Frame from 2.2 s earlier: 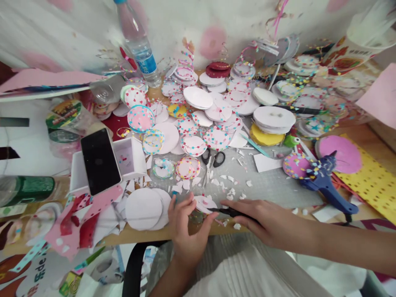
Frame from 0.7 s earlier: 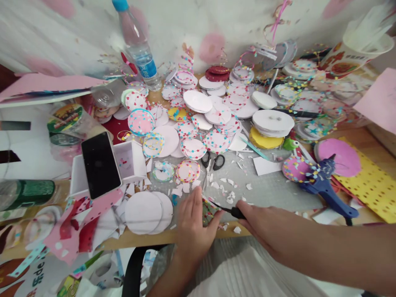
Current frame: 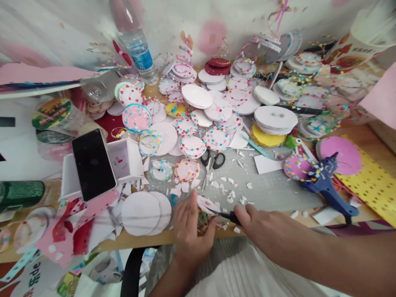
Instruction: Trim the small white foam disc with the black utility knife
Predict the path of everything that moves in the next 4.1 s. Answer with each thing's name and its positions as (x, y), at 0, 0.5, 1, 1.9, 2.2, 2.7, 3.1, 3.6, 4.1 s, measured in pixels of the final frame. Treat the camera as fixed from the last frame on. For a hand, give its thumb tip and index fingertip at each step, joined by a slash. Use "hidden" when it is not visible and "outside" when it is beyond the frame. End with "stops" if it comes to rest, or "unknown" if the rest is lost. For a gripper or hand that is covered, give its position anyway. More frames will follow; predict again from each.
black utility knife: (233, 217) (233, 213) (235, 216) (237, 213) (243, 212) (253, 180) (272, 197) stops
small white foam disc with colorful beads: (207, 207) (207, 206) (208, 206) (214, 207) (216, 205) (207, 218) (218, 241) (215, 237) (209, 228)
left hand: (213, 215)/(198, 193) (213, 213)/(198, 191) (211, 214)/(202, 194) (218, 212)/(210, 193) (220, 210)/(213, 190) (209, 230)/(200, 196) (231, 270)/(216, 217) (224, 261)/(218, 215) (215, 247)/(211, 206)
right hand: (260, 225)/(241, 221) (247, 217)/(235, 210) (242, 222)/(237, 220) (240, 218)/(238, 218) (247, 217)/(244, 219) (247, 184)/(251, 175) (222, 238)/(224, 241) (218, 231)/(227, 242) (213, 226)/(216, 231)

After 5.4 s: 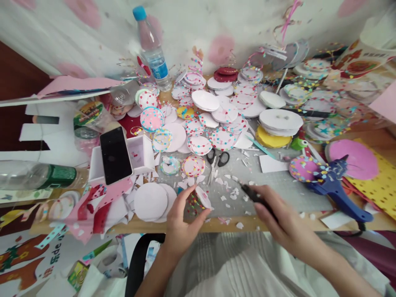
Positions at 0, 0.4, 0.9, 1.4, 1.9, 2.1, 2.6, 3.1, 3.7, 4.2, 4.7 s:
black utility knife: (259, 199) (243, 230) (240, 227) (239, 224) (240, 220) (242, 221) (239, 214) (256, 218) (268, 190) stops
small white foam disc with colorful beads: (202, 199) (203, 200) (204, 200) (203, 199) (203, 198) (204, 199) (204, 198) (208, 193) (187, 195) (218, 223) (207, 218)
left hand: (205, 208)/(196, 188) (207, 211)/(198, 196) (208, 210)/(198, 197) (207, 209)/(199, 196) (207, 206)/(199, 194) (208, 206)/(200, 194) (209, 203)/(200, 190) (216, 196)/(207, 181) (192, 200)/(177, 182) (231, 254)/(216, 204) (212, 229)/(220, 203)
right hand: (254, 205)/(244, 187) (247, 236)/(228, 211) (243, 232)/(224, 207) (238, 227)/(221, 207) (238, 224)/(223, 208) (240, 225)/(225, 208) (235, 215)/(220, 204) (240, 207)/(225, 210) (265, 196)/(257, 176) (225, 217)/(229, 225) (216, 211)/(221, 223)

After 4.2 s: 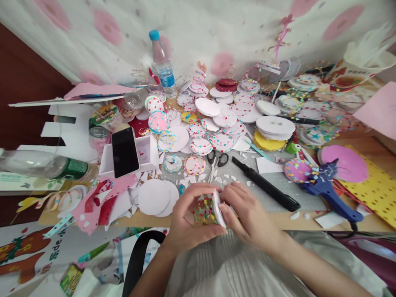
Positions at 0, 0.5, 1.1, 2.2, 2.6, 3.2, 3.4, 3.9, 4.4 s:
small white foam disc with colorful beads: (215, 209) (206, 205) (205, 200) (203, 205) (202, 202) (203, 213) (202, 215) (203, 213) (199, 198)
left hand: (225, 231)/(214, 191) (210, 216)/(217, 190) (209, 206)/(211, 185) (206, 206)/(214, 196) (203, 205)/(211, 190) (203, 224)/(213, 186) (205, 228)/(211, 186) (199, 230)/(215, 191) (210, 209)/(207, 179)
right hand: (221, 205)/(225, 213) (214, 199)/(218, 212) (211, 199)/(216, 208) (208, 206)/(208, 214) (205, 201)/(206, 210) (207, 213)/(204, 206) (207, 215)/(205, 210) (212, 215)/(214, 220) (208, 202)/(211, 199)

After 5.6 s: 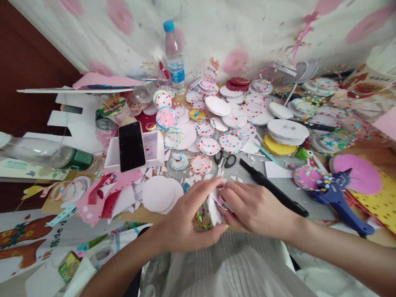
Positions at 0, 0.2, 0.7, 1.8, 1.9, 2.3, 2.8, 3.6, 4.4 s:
small white foam disc with colorful beads: (213, 209) (213, 217) (220, 215) (213, 185) (213, 186) (212, 192) (215, 195) (218, 203) (182, 193)
left hand: (221, 225)/(226, 179) (215, 229)/(228, 183) (224, 233)/(221, 182) (210, 193)/(214, 194) (209, 193)/(213, 196) (209, 195)/(211, 204) (209, 202)/(215, 212) (211, 207)/(218, 211) (175, 188)/(179, 191)
right hand: (221, 206)/(223, 205) (222, 211)/(225, 214) (224, 208)/(228, 211) (215, 198)/(220, 197) (213, 202)/(223, 199) (214, 200)/(220, 206) (217, 200)/(219, 208) (231, 206)/(229, 213) (249, 183)/(246, 191)

